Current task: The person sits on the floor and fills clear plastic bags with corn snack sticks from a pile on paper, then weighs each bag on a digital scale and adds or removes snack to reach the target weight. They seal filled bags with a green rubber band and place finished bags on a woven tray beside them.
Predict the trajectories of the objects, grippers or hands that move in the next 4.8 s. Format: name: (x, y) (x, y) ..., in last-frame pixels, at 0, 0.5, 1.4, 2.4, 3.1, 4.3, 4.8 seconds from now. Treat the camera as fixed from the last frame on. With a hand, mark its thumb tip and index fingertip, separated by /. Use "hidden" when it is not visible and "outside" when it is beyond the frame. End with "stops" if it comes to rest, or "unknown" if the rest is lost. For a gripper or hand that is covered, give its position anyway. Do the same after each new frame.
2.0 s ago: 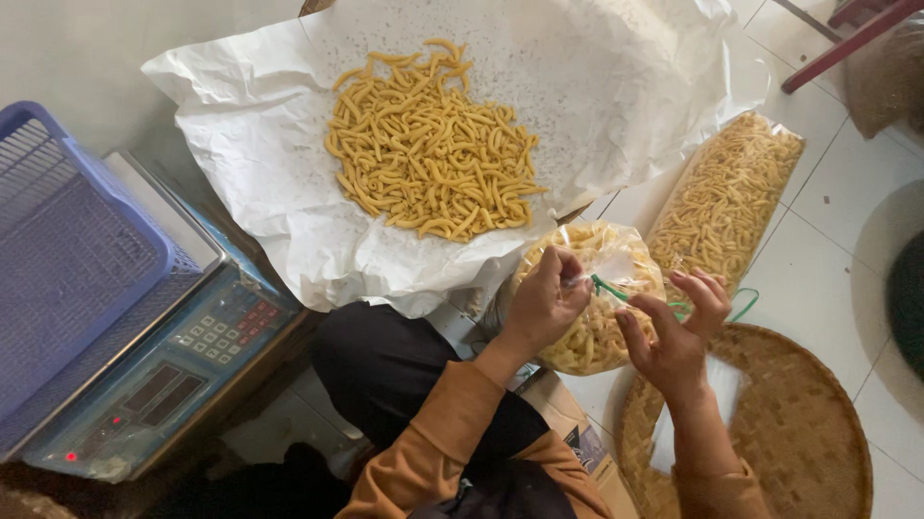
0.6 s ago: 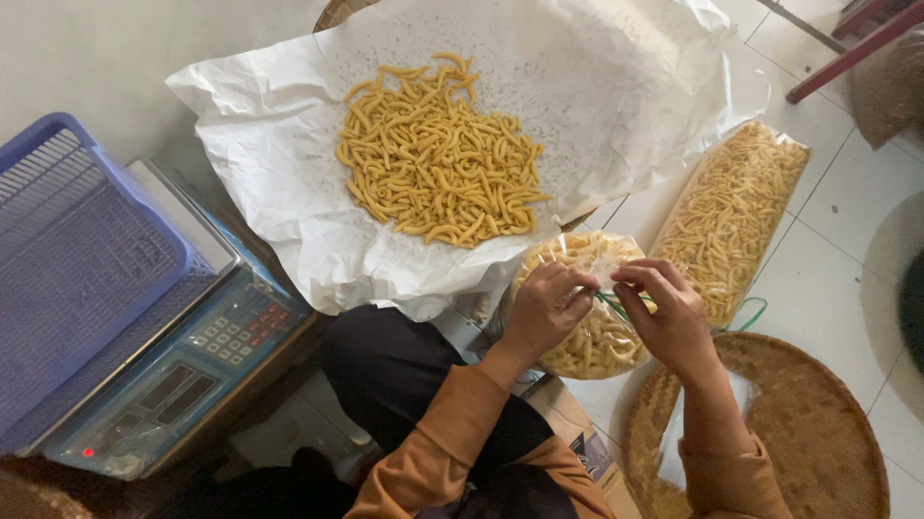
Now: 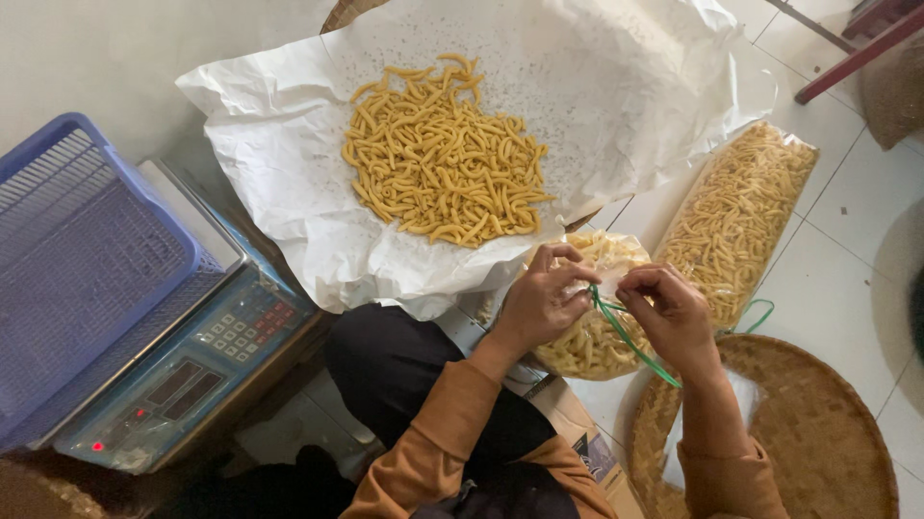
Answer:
large clear bag of corn snack sticks: (585, 314) (590, 318) (591, 323) (598, 337) (587, 314) (568, 327) (571, 336)
green plastic tie: (621, 329) (624, 333) (597, 317) (648, 281) (657, 302) (740, 321) (603, 395)
left hand: (584, 297)/(590, 278) (589, 294)/(592, 281) (570, 265)/(562, 259) (605, 335)/(602, 319) (591, 292)/(577, 270) (586, 310)/(558, 307) (576, 314)/(557, 308)
right hand: (620, 293)/(626, 284) (620, 298)/(626, 288) (620, 313)/(624, 305) (665, 238)/(674, 209) (685, 340)/(705, 346) (744, 334)/(746, 340) (603, 408)/(606, 413)

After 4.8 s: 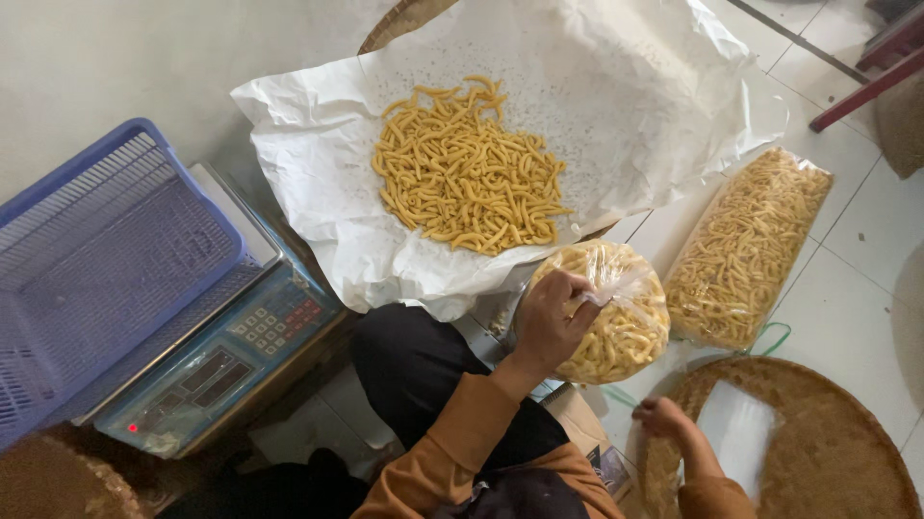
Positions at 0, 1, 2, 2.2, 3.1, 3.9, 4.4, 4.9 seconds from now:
large clear bag of corn snack sticks: (596, 317) (600, 335) (591, 349) (584, 349) (598, 344) (595, 333) (661, 294) (744, 219)
left hand: (601, 297)/(584, 291) (590, 296)/(590, 289) (581, 332)/(568, 316) (551, 281)/(542, 276) (578, 264)/(575, 274) (569, 189)/(560, 193) (545, 231)/(577, 244) (562, 364)/(563, 357)
right hand: (620, 409)/(623, 415) (688, 334)/(699, 313) (636, 357)/(631, 344) (654, 404)/(651, 383) (654, 398)/(652, 354) (696, 395)/(715, 393) (837, 309)/(835, 326) unknown

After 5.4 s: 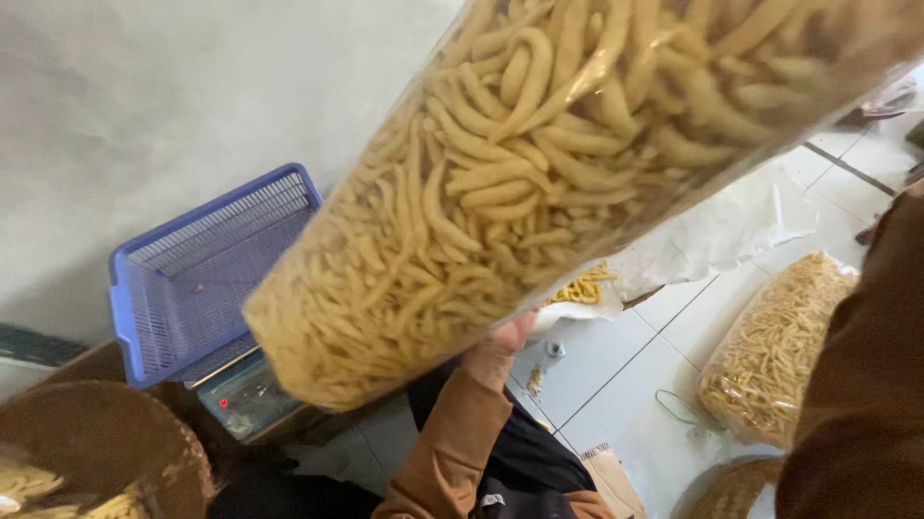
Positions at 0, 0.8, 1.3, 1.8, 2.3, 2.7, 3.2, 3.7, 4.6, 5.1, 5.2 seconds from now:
large clear bag of corn snack sticks: (541, 180) (474, 156) (455, 55) (390, 127) (357, 163) (332, 184) (307, 207) (272, 226) (294, 212) (304, 207) (307, 209)
right hand: outside (610, 123)/(579, 103) outside (514, 168)/(554, 99) (563, 220)/(519, 207) (578, 178)/(550, 164) (575, 179)/(547, 167) (554, 165)/(526, 160) (580, 140)/(581, 141) (604, 118)/(608, 122) (603, 115)/(606, 117)

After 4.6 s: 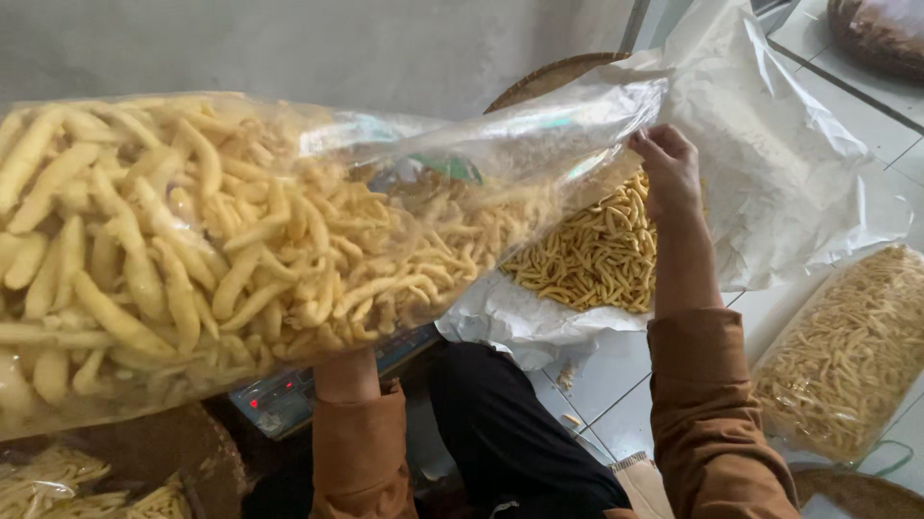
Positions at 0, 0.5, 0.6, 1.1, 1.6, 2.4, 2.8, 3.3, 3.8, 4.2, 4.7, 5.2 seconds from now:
large clear bag of corn snack sticks: (267, 238) (277, 233) (280, 235) (267, 235) (278, 181) (280, 183) (275, 204) (279, 239) (307, 252) (582, 219) outside (822, 405)
right hand: (623, 141)/(625, 141) (659, 114)/(663, 119) (657, 109)/(662, 112) (636, 131)/(642, 133) (681, 100)/(688, 107) (718, 48)/(722, 57) (683, 56)/(692, 58) (664, 40)/(664, 22) unknown

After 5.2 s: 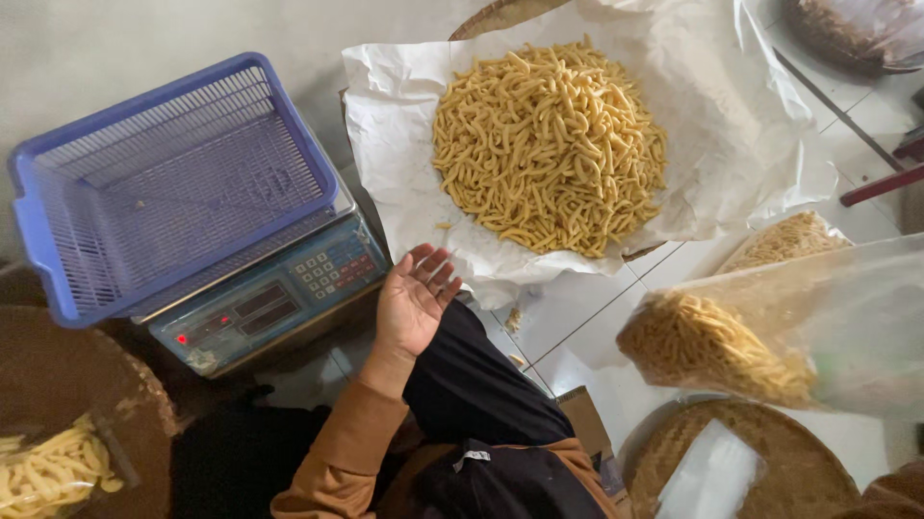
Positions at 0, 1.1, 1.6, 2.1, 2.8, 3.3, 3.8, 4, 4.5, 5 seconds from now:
large clear bag of corn snack sticks: (772, 334) (704, 250) stops
small empty clear plastic bag: hidden hidden (544, 302) (554, 301) (579, 312) (490, 188) (489, 188) (496, 195) (509, 201) (510, 203)
left hand: (407, 260)/(427, 252) (414, 246)/(425, 243) (535, 308)/(513, 302) (533, 303)/(535, 306) (532, 306)/(542, 297) (516, 195)/(509, 199) (494, 193)/(497, 196) (505, 201)/(511, 200) (499, 208)/(511, 212) (508, 209)/(517, 200)
right hand: (859, 191)/(858, 194) (836, 296)/(830, 292) (603, 301)/(601, 300) (599, 294)/(596, 291) (655, 293)/(658, 293) (572, 241)/(573, 234) (513, 304)/(507, 282) (556, 239)/(557, 226) (528, 225)/(532, 208) (527, 229)/(534, 211)

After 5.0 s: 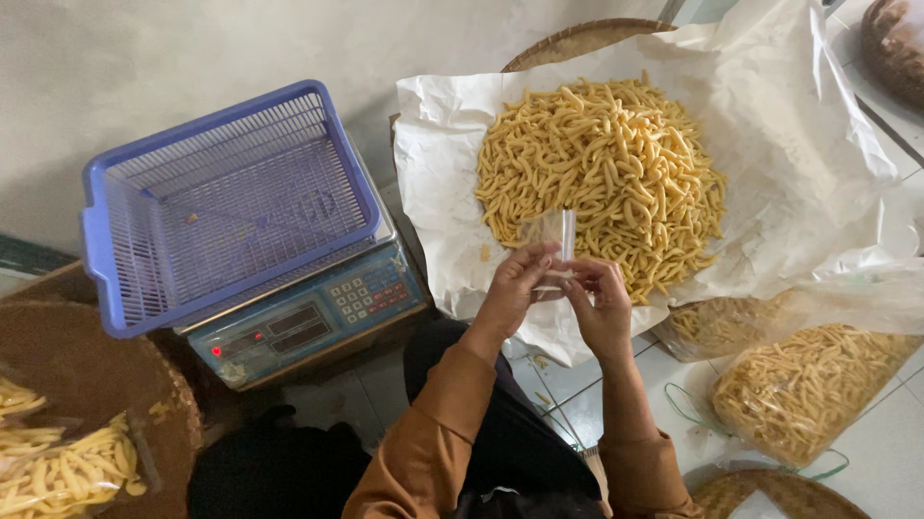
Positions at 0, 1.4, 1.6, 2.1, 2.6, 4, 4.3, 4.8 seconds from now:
small empty clear plastic bag: (549, 252) (531, 244) (541, 252) (554, 255) (599, 268) (561, 282) (551, 243) (546, 216)
left hand: (545, 259)/(556, 249) (569, 284)/(549, 288) (580, 295)/(550, 292) (580, 298)/(582, 280) (599, 338)/(593, 330) (499, 231)/(503, 223) (454, 226)/(484, 222) (443, 229)/(482, 215)
right hand: (565, 283)/(574, 265) (554, 298)/(565, 288) (594, 285)/(600, 284) (590, 305)/(603, 281) (608, 293)/(619, 258) (545, 305)/(528, 280) (696, 245)/(690, 226) (612, 173)/(660, 140)

